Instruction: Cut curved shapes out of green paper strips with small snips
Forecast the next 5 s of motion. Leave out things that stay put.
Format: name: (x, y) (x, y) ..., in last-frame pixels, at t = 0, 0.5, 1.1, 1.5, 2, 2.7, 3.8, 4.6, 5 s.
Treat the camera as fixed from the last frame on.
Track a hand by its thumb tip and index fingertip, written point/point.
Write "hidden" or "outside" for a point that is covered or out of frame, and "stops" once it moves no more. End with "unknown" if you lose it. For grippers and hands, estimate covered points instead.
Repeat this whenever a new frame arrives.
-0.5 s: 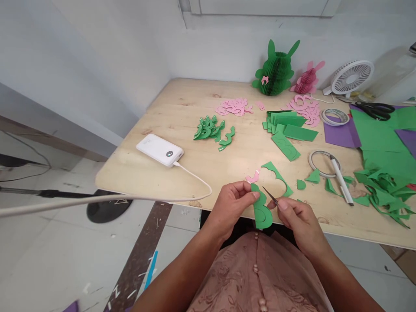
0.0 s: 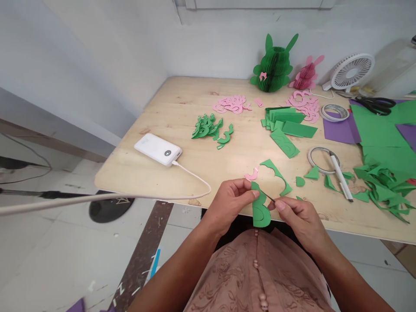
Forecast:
green paper piece with traced curves: (260, 208) (259, 208) (259, 208) (259, 208) (259, 208) (265, 208) (271, 211) stops
right hand: (274, 201)/(268, 215) (275, 201)/(268, 217) (274, 201)/(268, 217) (274, 202)/(268, 217) (280, 198)/(270, 210) (265, 204)/(269, 210) (273, 202)/(263, 208) stops

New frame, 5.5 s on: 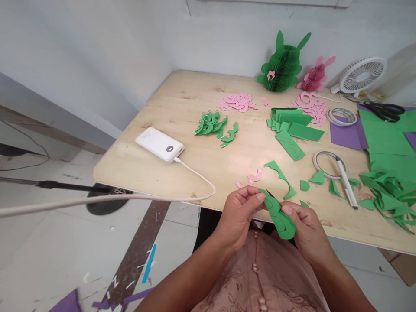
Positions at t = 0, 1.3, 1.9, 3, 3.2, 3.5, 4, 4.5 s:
green paper piece with traced curves: (279, 217) (278, 218) (276, 208) (276, 228) (266, 230) (267, 238) (265, 184) (255, 174)
small snips: (274, 198) (288, 202) (284, 199) (291, 207) (299, 205) (294, 215) (294, 189) (287, 186)
left hand: (269, 194)/(262, 200) (271, 198)/(266, 205) (269, 196)/(263, 200) (272, 202)/(264, 206) (272, 203)/(264, 205) (278, 211)/(270, 211) (271, 204)/(267, 200) (271, 188)/(265, 193)
right hand: (279, 206)/(271, 220) (276, 206)/(275, 213) (287, 205)/(280, 216) (289, 212)/(283, 218) (295, 210)/(288, 211) (279, 217)/(271, 210) (279, 196)/(280, 201) (290, 186)/(275, 195)

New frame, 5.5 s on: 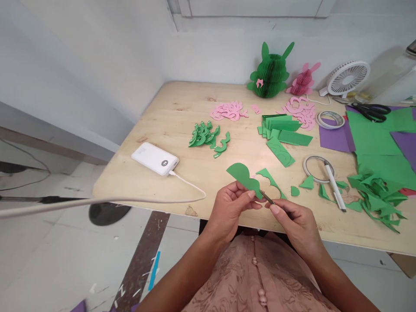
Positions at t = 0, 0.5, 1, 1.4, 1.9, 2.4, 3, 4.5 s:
green paper piece with traced curves: (244, 178) (246, 176) (246, 176) (246, 176) (247, 177) (249, 181) (247, 185) (254, 204)
small snips: (271, 202) (272, 201) (273, 201) (273, 200) (273, 200) (283, 193) (286, 187) (272, 197)
left hand: (260, 192)/(256, 193) (262, 191)/(257, 192) (262, 190)/(257, 192) (263, 190)/(258, 192) (263, 191)/(257, 192) (265, 194)/(261, 193) (262, 197)/(259, 199) (240, 189)/(239, 198)
right hand: (269, 206)/(260, 204) (271, 205)/(262, 205) (272, 205)/(262, 205) (272, 205)/(263, 205) (272, 205)/(264, 206) (268, 198)/(265, 193) (272, 191)/(272, 195) (262, 205)/(265, 211)

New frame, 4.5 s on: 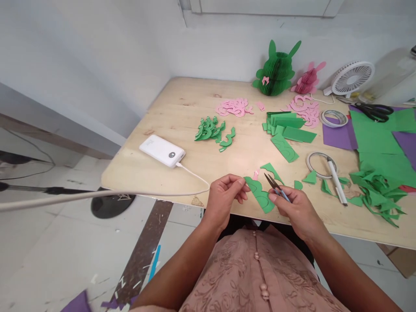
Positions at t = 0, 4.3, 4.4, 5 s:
green paper piece with traced curves: (259, 194) (241, 182) (241, 182) (242, 173)
small snips: (277, 188) (293, 191) stops
left hand: (247, 179)/(246, 187) outside (254, 261)/(258, 263) (232, 182)/(232, 176)
right hand: (268, 195)/(269, 201) (282, 193)/(281, 196) stops

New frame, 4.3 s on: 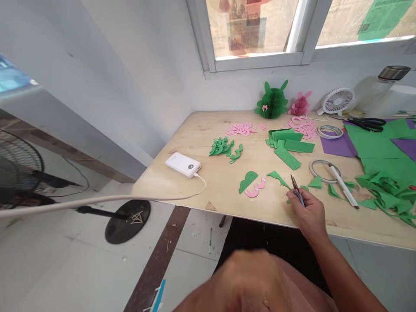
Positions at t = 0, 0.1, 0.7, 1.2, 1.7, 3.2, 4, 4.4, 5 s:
green paper piece with traced curves: (248, 181) (248, 181) (249, 177) (250, 176) (258, 162) (263, 154) (259, 150) (261, 151) (263, 151)
small snips: (297, 191) (297, 191) (296, 193) (296, 193) (280, 153) (276, 147) (273, 152) (272, 154) (274, 151)
left hand: (279, 296)/(286, 303) (260, 237)/(266, 245) (241, 187)/(240, 182) (241, 181)/(242, 184) (255, 163)/(252, 169) (263, 154)/(260, 159) (260, 152)/(257, 157) (262, 155)/(260, 160) (262, 155)/(259, 160)
right hand: (287, 193)/(287, 197) (288, 193)/(287, 195) (287, 195)/(284, 197) (286, 195)/(284, 197) (272, 155)/(272, 161) (268, 150)/(275, 158) (265, 154)/(265, 159) (264, 156)/(266, 162) (266, 153)/(271, 161)

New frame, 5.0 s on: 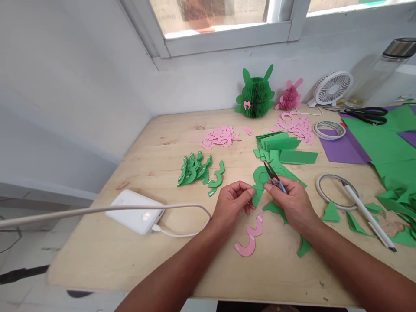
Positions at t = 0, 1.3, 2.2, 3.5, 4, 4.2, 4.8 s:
green paper piece with traced curves: (259, 184) (250, 177) (262, 184) (251, 178) (238, 168) stops
small snips: (275, 179) (271, 172) (277, 181) (272, 179) (257, 186) stops
left hand: (258, 190)/(254, 196) (249, 183)/(245, 189) (265, 196)/(254, 202) (249, 183)/(247, 190) (237, 175)/(236, 182) stops
right hand: (263, 184)/(271, 193) (270, 180)/(264, 190) (265, 186)/(272, 196) (274, 177)/(265, 191) (261, 188)/(259, 202) (259, 190)/(259, 204) (257, 192)/(259, 205)

